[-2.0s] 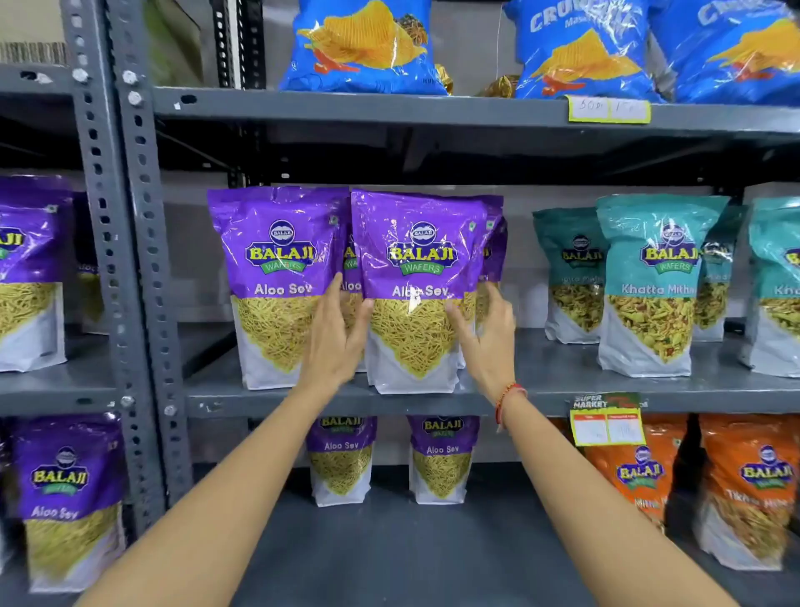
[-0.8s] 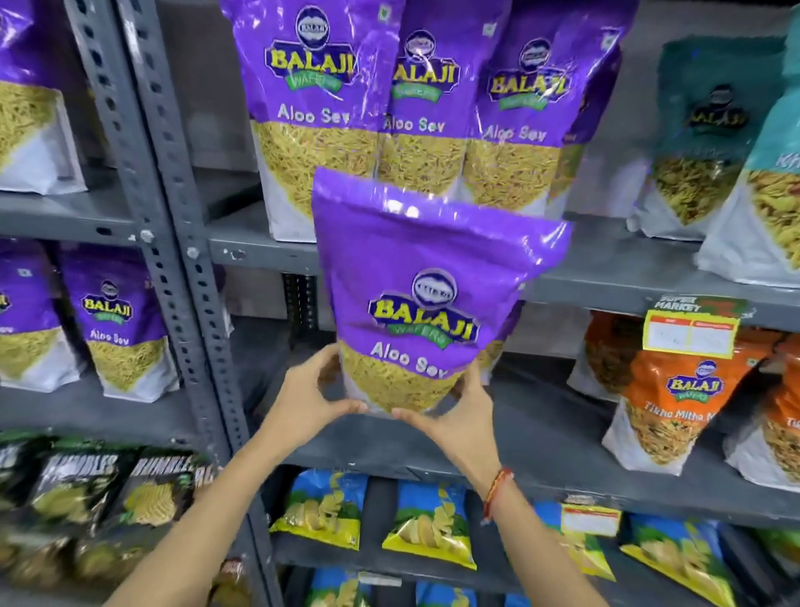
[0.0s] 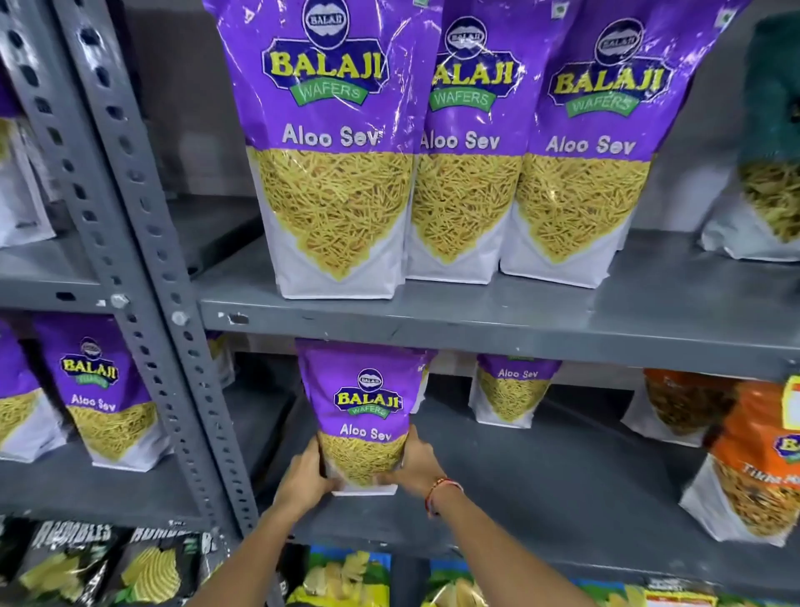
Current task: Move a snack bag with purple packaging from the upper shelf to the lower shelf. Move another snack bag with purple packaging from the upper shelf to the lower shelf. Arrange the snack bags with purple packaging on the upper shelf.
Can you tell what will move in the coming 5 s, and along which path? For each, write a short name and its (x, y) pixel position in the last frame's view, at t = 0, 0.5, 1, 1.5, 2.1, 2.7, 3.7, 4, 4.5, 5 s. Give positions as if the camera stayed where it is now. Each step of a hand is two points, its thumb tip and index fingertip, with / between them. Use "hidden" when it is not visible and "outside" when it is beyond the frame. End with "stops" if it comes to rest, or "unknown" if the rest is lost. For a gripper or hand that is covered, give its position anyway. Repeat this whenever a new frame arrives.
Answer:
purple Aloo Sev snack bag: (330, 140) (330, 140) (331, 127) (445, 159) (521, 421) (525, 433) (513, 441) stops
purple Aloo Sev snack bag: (462, 140) (462, 140) (462, 140) (462, 140) (462, 140) (462, 140) (456, 135) (440, 133) (368, 136) (373, 138)
left hand: (344, 486)/(328, 443) (323, 363)/(318, 350) (297, 210)/(311, 204) (410, 335)/(377, 285) (504, 518)/(468, 455) (511, 488)/(482, 447) (432, 265)/(407, 209) (427, 269)/(404, 222) (340, 276)/(328, 223) (331, 282)/(328, 226)
right hand: (371, 481)/(394, 429) (377, 389)/(399, 353) (344, 267)/(406, 199) (450, 382)/(513, 270) (525, 532)/(561, 454) (528, 506)/(554, 465) (473, 256)/(506, 224) (455, 256)/(490, 214) (390, 265)/(420, 228) (384, 276)/(413, 239)

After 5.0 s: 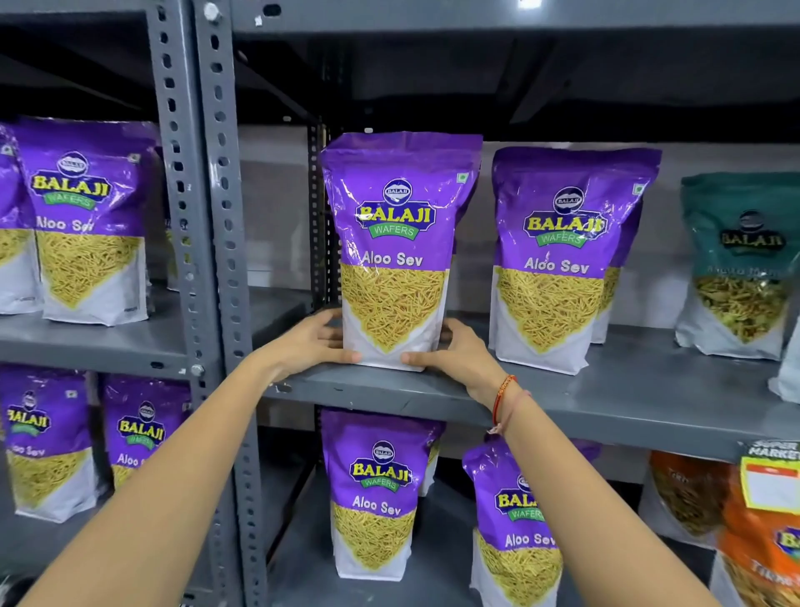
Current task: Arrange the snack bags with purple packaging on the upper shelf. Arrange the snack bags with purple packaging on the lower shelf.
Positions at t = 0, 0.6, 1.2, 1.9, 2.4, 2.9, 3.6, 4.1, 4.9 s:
purple Aloo Sev snack bag: (515, 528) (515, 528) (515, 528) (515, 528) (515, 528) (515, 528) (518, 519) (533, 516) (556, 521)
purple Aloo Sev snack bag: (395, 255) (390, 271) stops
purple Aloo Sev snack bag: (561, 260) (561, 260) (548, 263) (622, 268) (622, 272) (625, 297) stops
left hand: (357, 362)/(357, 317) (375, 320)/(334, 277) (512, 363)/(494, 318) (574, 372)/(558, 329) (586, 390)/(583, 355) (579, 363)/(559, 328) (498, 606)/(474, 545) (514, 583)/(496, 543) (442, 561)/(441, 539)
right hand: (399, 358)/(424, 329) (462, 320)/(497, 293) (538, 346)/(576, 308) (627, 376)/(636, 336) (646, 378)/(639, 335) (660, 353)/(690, 318) (538, 596)/(563, 536) (541, 584)/(559, 541) outside

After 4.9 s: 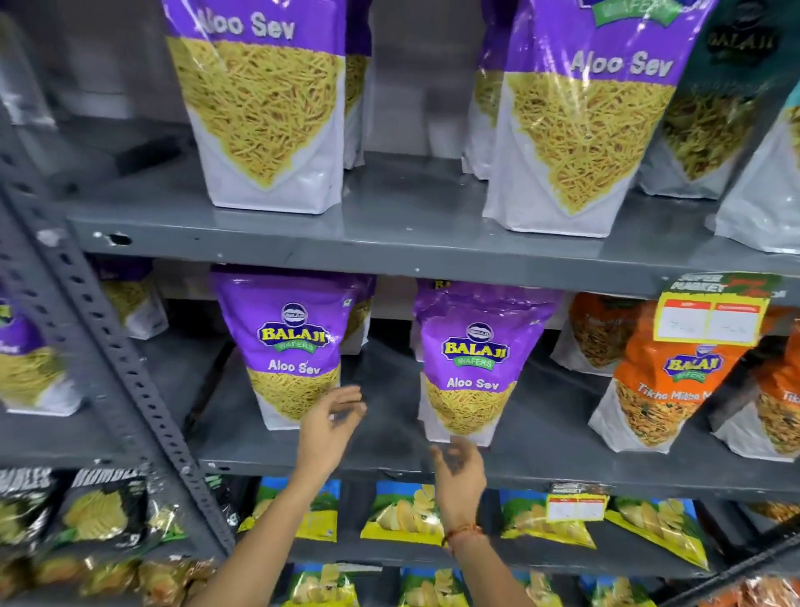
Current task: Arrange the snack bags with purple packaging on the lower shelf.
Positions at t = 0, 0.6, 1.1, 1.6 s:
left hand: (362, 409)/(361, 391) (279, 408)/(266, 380) (288, 412)/(276, 380) (281, 416)/(264, 395)
right hand: (431, 448)/(447, 440) (308, 408)/(331, 369) (313, 413)/(342, 380) (329, 407)/(351, 387)

